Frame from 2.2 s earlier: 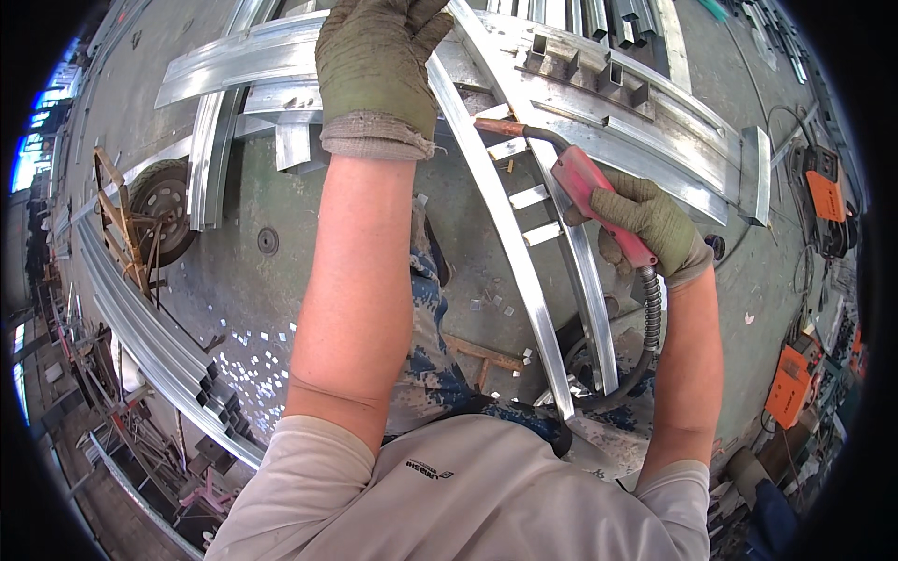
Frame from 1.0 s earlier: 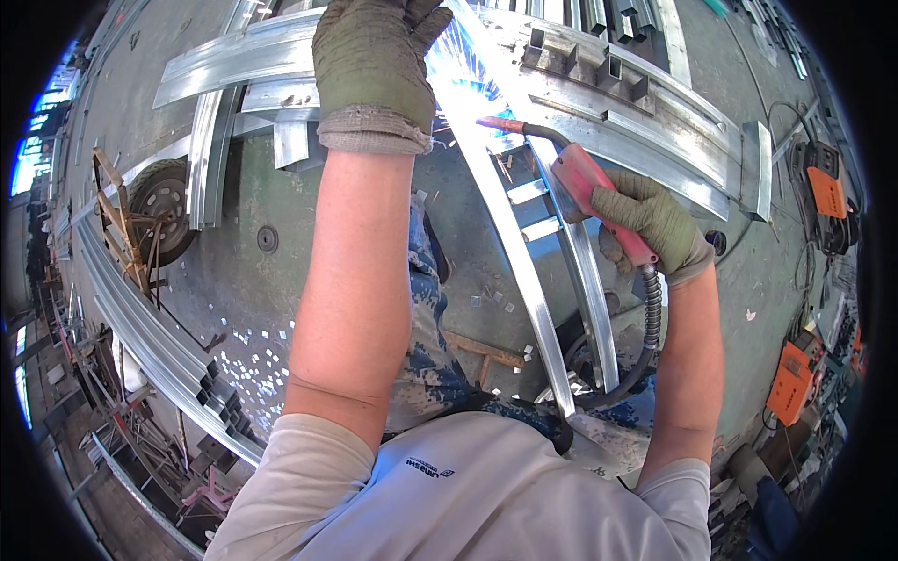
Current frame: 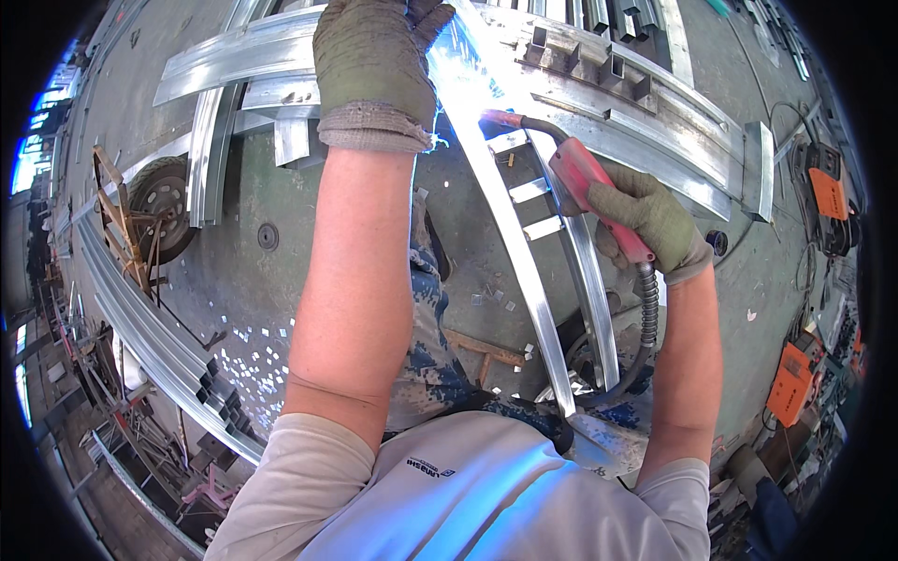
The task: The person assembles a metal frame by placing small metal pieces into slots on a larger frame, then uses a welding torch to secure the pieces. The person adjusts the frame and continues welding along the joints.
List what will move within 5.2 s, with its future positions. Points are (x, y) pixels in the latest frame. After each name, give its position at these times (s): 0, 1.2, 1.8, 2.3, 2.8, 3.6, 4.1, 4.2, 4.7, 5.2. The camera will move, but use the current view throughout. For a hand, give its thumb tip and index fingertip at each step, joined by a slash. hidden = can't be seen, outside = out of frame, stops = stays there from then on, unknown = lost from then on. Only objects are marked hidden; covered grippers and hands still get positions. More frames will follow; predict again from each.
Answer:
red-handled welding torch: (582, 175) (596, 209) (601, 212) (598, 210) (600, 213) (597, 212) (604, 208) (601, 213) (619, 230) (616, 259)
right hand: (594, 188)/(576, 180) (607, 227)/(590, 215) (614, 227)/(594, 214) (611, 227)/(592, 215) (609, 231)/(592, 221) (607, 231)/(589, 221) (615, 225)/(597, 214) (612, 230)/(595, 218) (631, 249)/(611, 231) (626, 282)/(610, 264)

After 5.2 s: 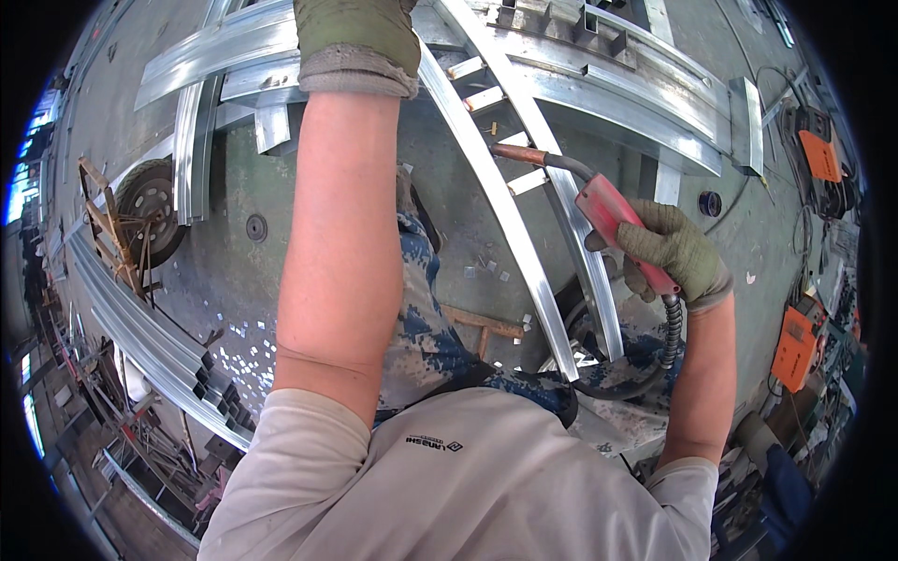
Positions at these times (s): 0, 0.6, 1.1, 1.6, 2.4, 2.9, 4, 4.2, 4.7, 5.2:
red-handled welding torch: (608, 210) (609, 211) (604, 210) (605, 214) (608, 216) (609, 217) (610, 220) (608, 219) (617, 220) (619, 253)
right hand: (621, 231)/(602, 217) (621, 231)/(601, 214) (617, 230)/(597, 217) (617, 234)/(600, 218) (619, 235)/(603, 218) (620, 238)/(603, 226) (621, 239)/(606, 225) (622, 239)/(605, 223) (627, 240)/(610, 225) (630, 276)/(613, 259)

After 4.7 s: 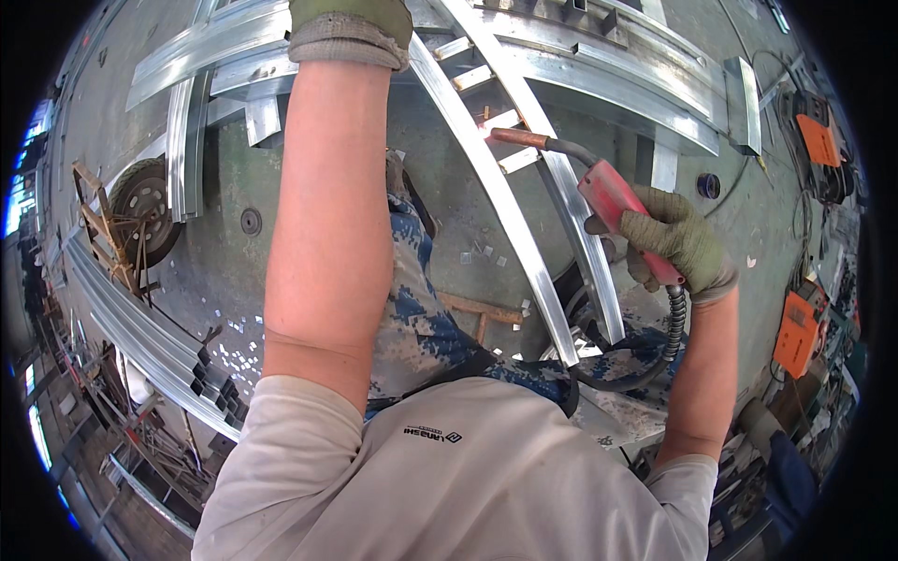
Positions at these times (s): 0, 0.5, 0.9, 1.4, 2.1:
red-handled welding torch: (612, 198) (616, 231) stops
right hand: (623, 217)/(606, 203) (627, 254)/(610, 239) stops

